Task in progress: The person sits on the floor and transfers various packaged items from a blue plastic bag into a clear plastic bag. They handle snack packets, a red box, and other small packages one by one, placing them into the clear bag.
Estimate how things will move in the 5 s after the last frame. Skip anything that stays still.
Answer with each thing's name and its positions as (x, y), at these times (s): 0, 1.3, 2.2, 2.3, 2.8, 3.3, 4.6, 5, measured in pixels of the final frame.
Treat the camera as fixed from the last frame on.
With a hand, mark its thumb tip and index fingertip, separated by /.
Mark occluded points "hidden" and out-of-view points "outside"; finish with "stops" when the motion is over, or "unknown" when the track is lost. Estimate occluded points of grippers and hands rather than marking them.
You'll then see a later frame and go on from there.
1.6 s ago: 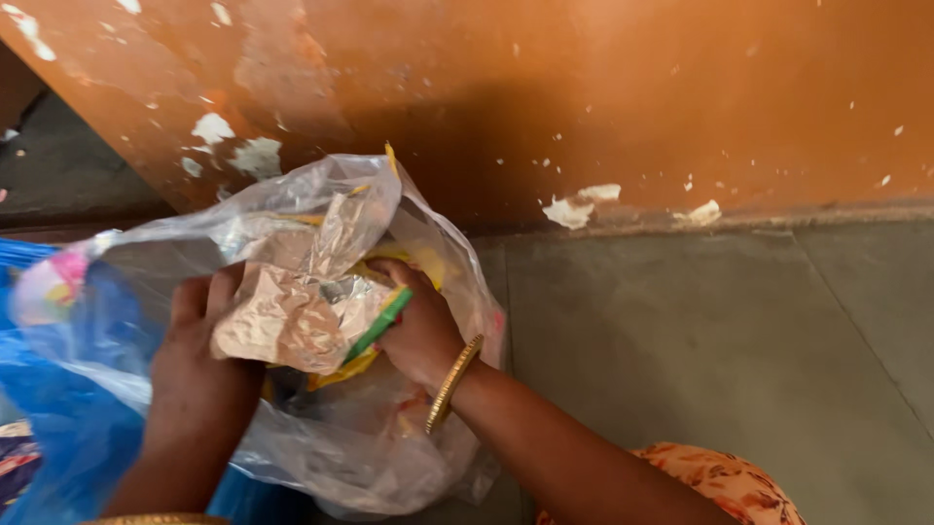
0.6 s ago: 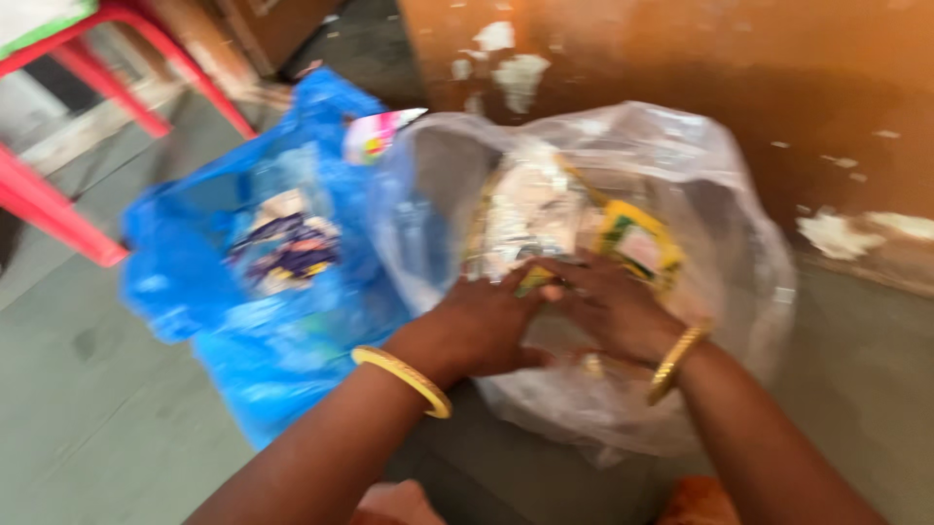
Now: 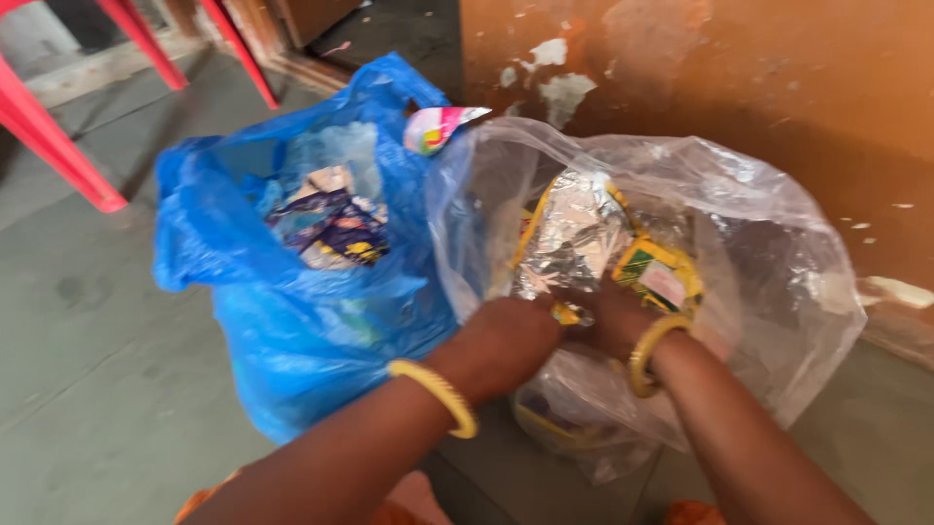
large clear plastic bag: (635, 292) (586, 263) (630, 267) (628, 248) (633, 257) stops
silver foil wrapper with yellow-green print: (574, 241) (590, 251) (591, 232) (582, 224) (637, 254) stops
purple foil wrapper: (333, 226) (333, 226) (333, 226) (333, 226) (333, 226) (361, 224) (279, 9) (583, 31)
left hand: (539, 340)/(544, 338) (565, 209)/(566, 160) (599, 162)/(583, 134) (598, 129)/(584, 83) (503, 126)/(502, 117) (372, 237)/(342, 220) (228, 121)/(177, 66) (469, 138)/(454, 100)
right hand: (560, 337)/(555, 292) (577, 320)/(561, 288) (567, 254)/(578, 193) (568, 246)/(579, 177) (523, 192)/(520, 157) (358, 200)/(344, 176) (380, 99)/(385, 89) (610, 124)/(619, 108)

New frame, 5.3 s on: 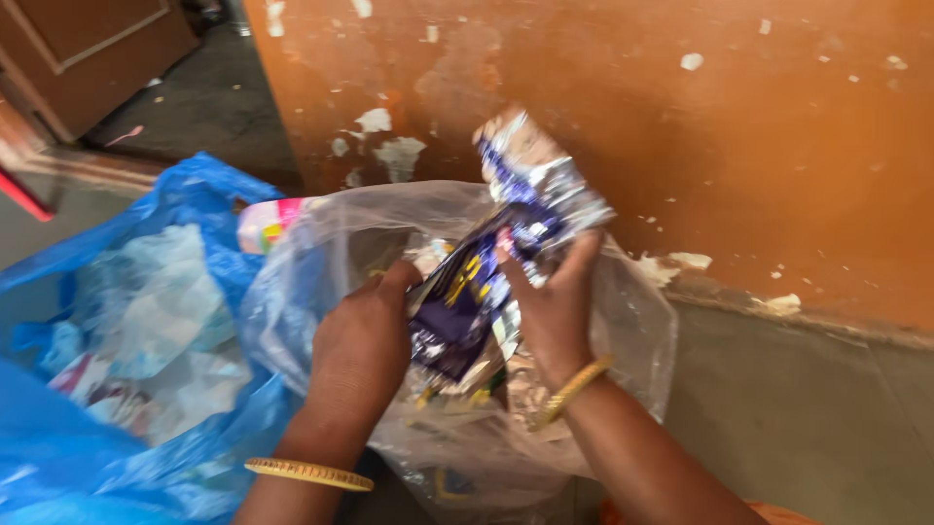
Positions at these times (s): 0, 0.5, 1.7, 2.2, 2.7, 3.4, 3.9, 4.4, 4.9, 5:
large clear plastic bag: (467, 350) (467, 350) (493, 354) (499, 348) stops
purple foil wrapper: (482, 277) (445, 322) (439, 337) (441, 356) (444, 382) stops
white plastic wrapper with blue print: (158, 299) (158, 299) (158, 299) (158, 299) (166, 302) (17, 278) (138, 219) (487, 282) (466, 294) (463, 293)
left hand: (395, 307)/(411, 283) (405, 325)/(406, 311) (330, 299)/(336, 306) (201, 300)/(190, 291) (138, 341)/(127, 344) outside (67, 305)/(46, 303) (395, 323)/(399, 303) (462, 330)/(466, 321) (459, 328)/(461, 323)
right hand: (501, 252)/(558, 214) (435, 398)/(429, 331) (451, 376)/(426, 358) (386, 365)/(368, 306) (278, 350)/(257, 306) (199, 377)/(189, 249) (179, 362)/(325, 150) (457, 340)/(498, 278) (461, 384)/(480, 340) (459, 419)/(466, 380)

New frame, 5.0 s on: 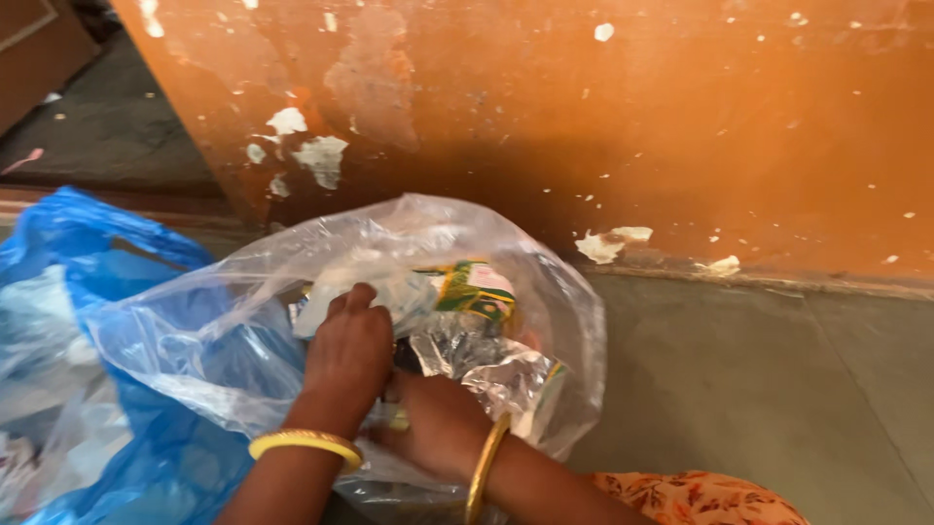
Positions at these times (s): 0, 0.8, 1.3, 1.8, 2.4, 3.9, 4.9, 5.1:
large clear plastic bag: (379, 350) (379, 350) (375, 346) (374, 372) (397, 348) stops
white plastic wrapper with blue print: (372, 296) (365, 310) (360, 321) (356, 308) (367, 299) stops
pink, white and orange pouch: (15, 464) (15, 464) (15, 464) (15, 464) (3, 493) outside (351, 277) (413, 297)
left hand: (375, 334)/(378, 327) (375, 415)/(373, 391) (316, 467)/(344, 446) (308, 449)/(304, 413) outside outside (365, 312)/(356, 266) (407, 352)/(408, 308)
right hand: (382, 432)/(388, 388) (382, 390)/(368, 345) (392, 424)/(350, 351) (371, 400)/(347, 346) outside outside (404, 285)/(413, 256) (428, 273)/(435, 257)

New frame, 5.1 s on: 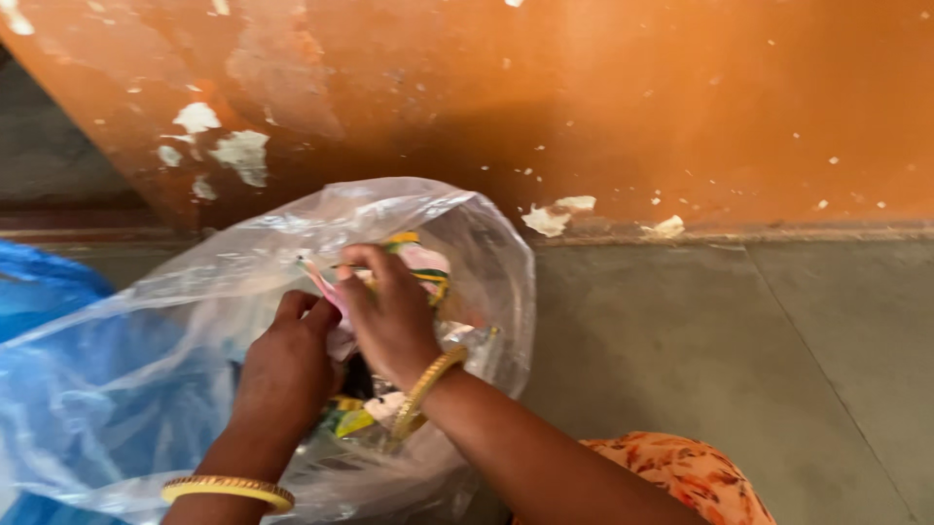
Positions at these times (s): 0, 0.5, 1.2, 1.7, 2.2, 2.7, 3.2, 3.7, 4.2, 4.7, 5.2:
large clear plastic bag: (314, 350) (314, 350) (314, 350) (314, 350) (285, 366) (246, 374) (255, 383) stops
pink, white and orange pouch: (333, 299) (310, 325) (262, 354) (207, 396) (239, 360) (295, 382) (184, 418) (121, 424) stops
small blue foil wrapper: outside outside outside outside outside outside outside outside outside outside (3, 379)
left hand: (337, 355)/(332, 310) (306, 360)/(295, 332) (278, 365)/(248, 358) (221, 361)/(231, 347) (219, 427)/(218, 422) (173, 472)/(204, 447) (215, 494)/(199, 442) outside outside outside (69, 391)/(63, 356)
right hand: (338, 273)/(346, 255) (325, 392)/(322, 360) (312, 397)/(293, 348) (247, 384)/(200, 316) (282, 410)/(245, 357) (283, 438)/(277, 424) (239, 417)/(249, 413) outside outside outside (179, 320)/(151, 279)

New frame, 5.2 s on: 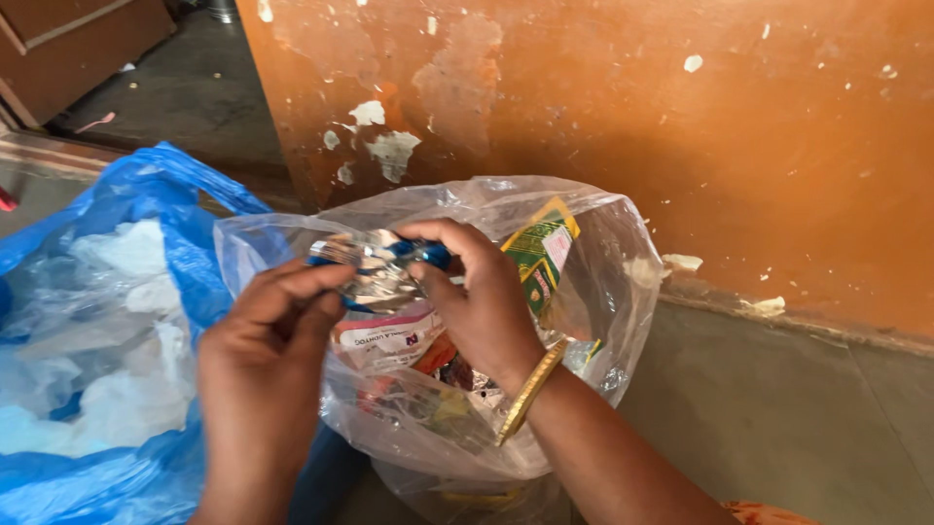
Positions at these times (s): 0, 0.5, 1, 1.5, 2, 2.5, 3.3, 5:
small blue foil wrapper: (375, 267) (453, 284) (391, 329) hidden hidden hidden hidden hidden
crumpled translucent plastic wrapper: (102, 306) (102, 306) (102, 306) (102, 306) (102, 306) (146, 322) (36, 297) (160, 195)
left hand: (334, 297)/(340, 269) (424, 336)/(435, 317) (397, 408)/(412, 367) (385, 407)/(404, 395) (184, 303)/(188, 288) (139, 361)/(143, 355) outside (63, 298)/outside
right hand: (410, 269)/(404, 231) (473, 313)/(472, 273) (423, 389)/(394, 351) (429, 411)/(403, 399) (339, 313)/(327, 307) (223, 324)/(193, 314) (199, 326)/(222, 184) (360, 285)/(365, 239)

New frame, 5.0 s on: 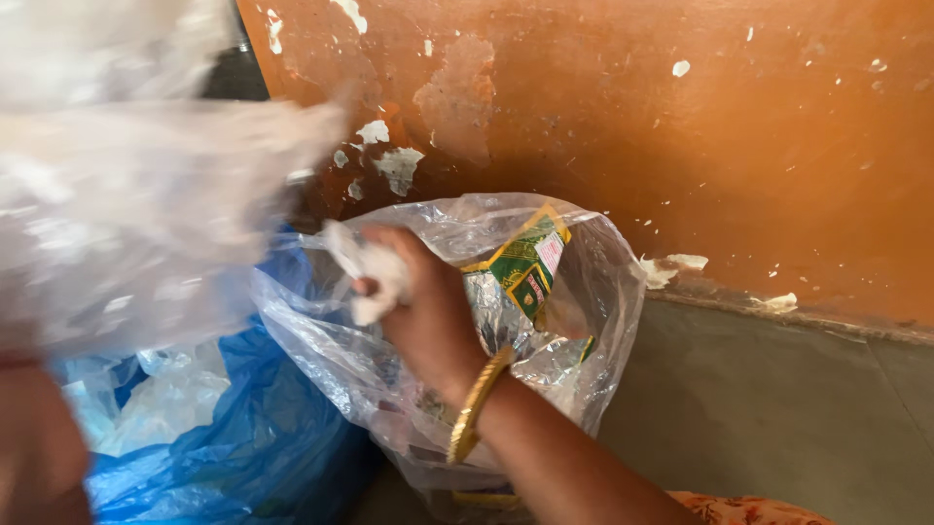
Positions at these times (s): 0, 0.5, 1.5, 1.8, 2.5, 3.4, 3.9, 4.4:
large clear plastic bag: (467, 343) (467, 343) (467, 343) (467, 343) (472, 311) (454, 345) (472, 330) (472, 330)
crumpled translucent plastic wrapper: (161, 211) (434, 277) (448, 310) (447, 314) (437, 364) (431, 321) (449, 314) (449, 314)
thin whitish plastic cover: (168, 397) (168, 397) (168, 397) (168, 397) (168, 397) (168, 397) (168, 397) (146, 365)
left hand: (80, 310)/outside (389, 289)/(389, 257) (428, 354)/(424, 319) (432, 364)/(436, 317) (386, 417)/(402, 413) (415, 448)/(420, 401) (204, 364)/(142, 343) (163, 353)/(104, 323)
right hand: (359, 288)/(363, 243) (464, 308)/(484, 291) (440, 347)/(437, 316) (433, 373)/(424, 305) (446, 406)/(415, 362) (429, 356)/(434, 336) (251, 337)/(240, 325) (262, 392)/(250, 349)

